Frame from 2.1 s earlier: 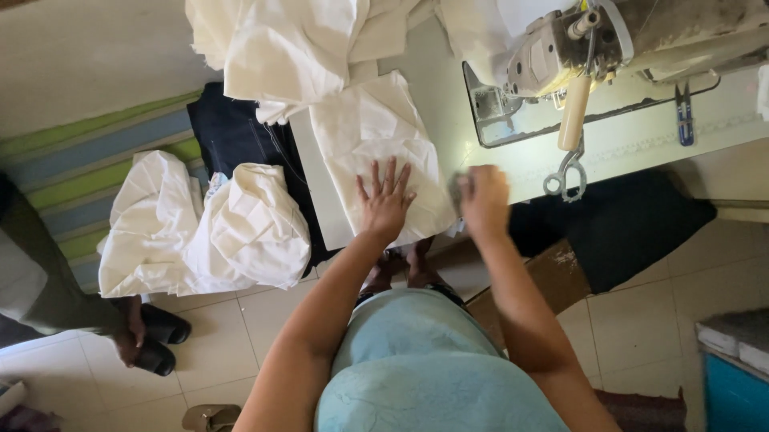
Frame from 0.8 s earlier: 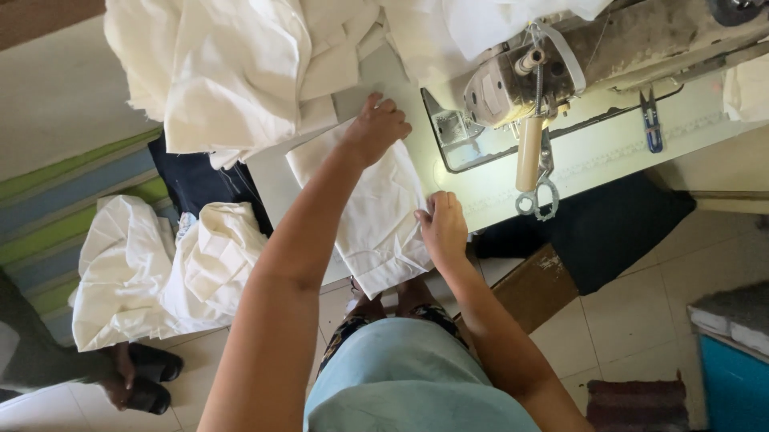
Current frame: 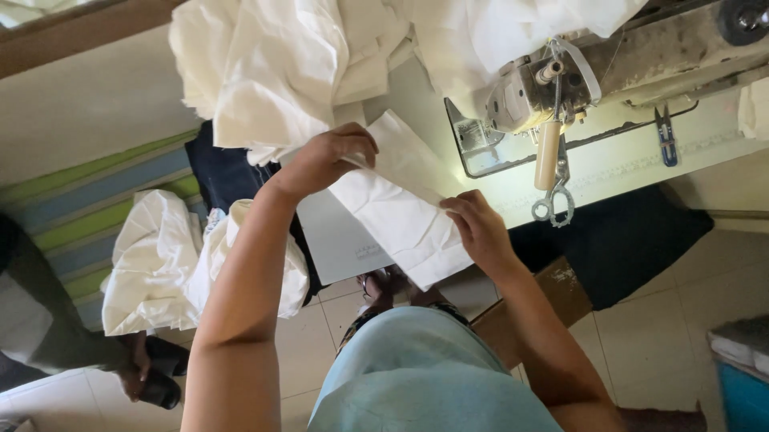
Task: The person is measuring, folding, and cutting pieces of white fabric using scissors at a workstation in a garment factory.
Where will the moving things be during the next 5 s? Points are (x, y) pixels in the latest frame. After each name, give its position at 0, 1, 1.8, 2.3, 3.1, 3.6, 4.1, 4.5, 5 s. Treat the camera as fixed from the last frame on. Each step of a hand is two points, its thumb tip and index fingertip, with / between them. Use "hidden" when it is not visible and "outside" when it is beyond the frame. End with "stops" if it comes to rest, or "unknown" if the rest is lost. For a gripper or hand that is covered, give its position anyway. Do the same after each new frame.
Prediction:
folded white fabric piece: (402, 202) (356, 296) (388, 302) (368, 246) (391, 211) (384, 198) (382, 204) (381, 195) (378, 195)
left hand: (366, 165)/(372, 162) (217, 260)/(207, 257) (299, 314)/(305, 312) (259, 316)/(269, 310) (321, 207)/(322, 210) (313, 187)/(312, 189) (315, 205)/(297, 191) (313, 188)/(296, 180) (312, 187)/(295, 178)
right hand: (450, 213)/(444, 206) (480, 271)/(491, 268) (470, 304)/(468, 299) (538, 275)/(513, 275) (468, 194)/(464, 199) (460, 206)/(463, 209) (445, 206)/(445, 201) (443, 199)/(441, 183) (440, 207)/(442, 171)

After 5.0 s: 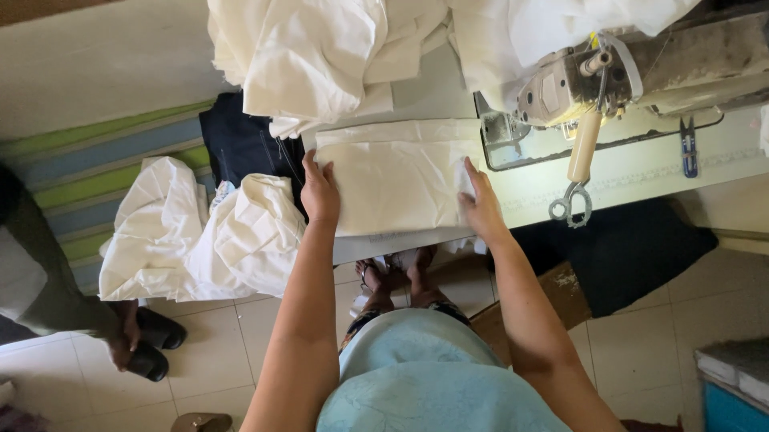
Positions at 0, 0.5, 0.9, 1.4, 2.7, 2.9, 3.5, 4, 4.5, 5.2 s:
folded white fabric piece: (399, 176) (398, 175) (415, 183) (427, 176) (429, 177) (423, 172) stops
left hand: (331, 163)/(314, 152) (329, 166)/(320, 150) (411, 203)/(431, 184) (397, 176)/(402, 156) (397, 177)/(392, 160) (416, 194)/(412, 165) (417, 185)/(414, 156) (423, 180)/(417, 151) (414, 206)/(412, 180) (419, 203)/(416, 176)
right hand: (459, 194)/(465, 158) (466, 193)/(459, 169) (448, 246)/(451, 242) (487, 169)/(486, 144) (457, 208)/(460, 198) (443, 197)/(441, 179) (398, 189)/(406, 160) (434, 204)/(437, 178) (558, 206)/(563, 191) (507, 191)/(511, 195)

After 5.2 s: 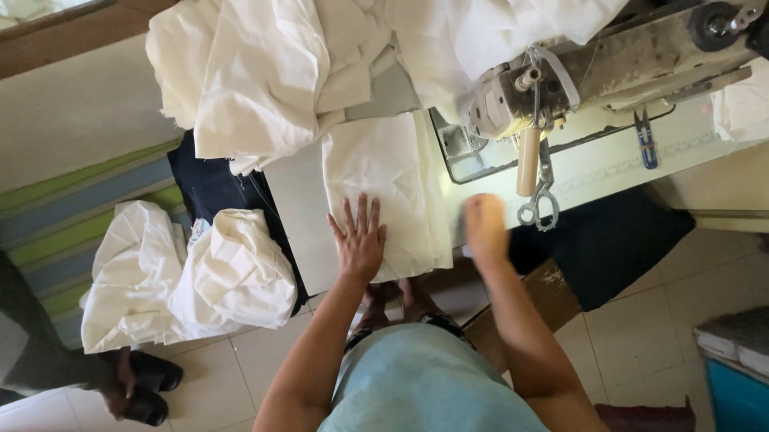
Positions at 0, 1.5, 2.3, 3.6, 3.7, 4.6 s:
large metal scissors: (543, 187) (449, 287) (440, 291) (424, 245) (423, 247) (410, 218)
left hand: (386, 227)/(380, 201) (426, 236)/(426, 205) (430, 253)/(423, 215) (405, 206)/(400, 178) (401, 200)/(399, 176) (406, 188)/(384, 153)
right hand: (471, 207)/(475, 209) (449, 327)/(453, 332) (435, 320)/(450, 330) (425, 272)/(436, 282) (422, 275)/(438, 284) (411, 234)/(427, 247)

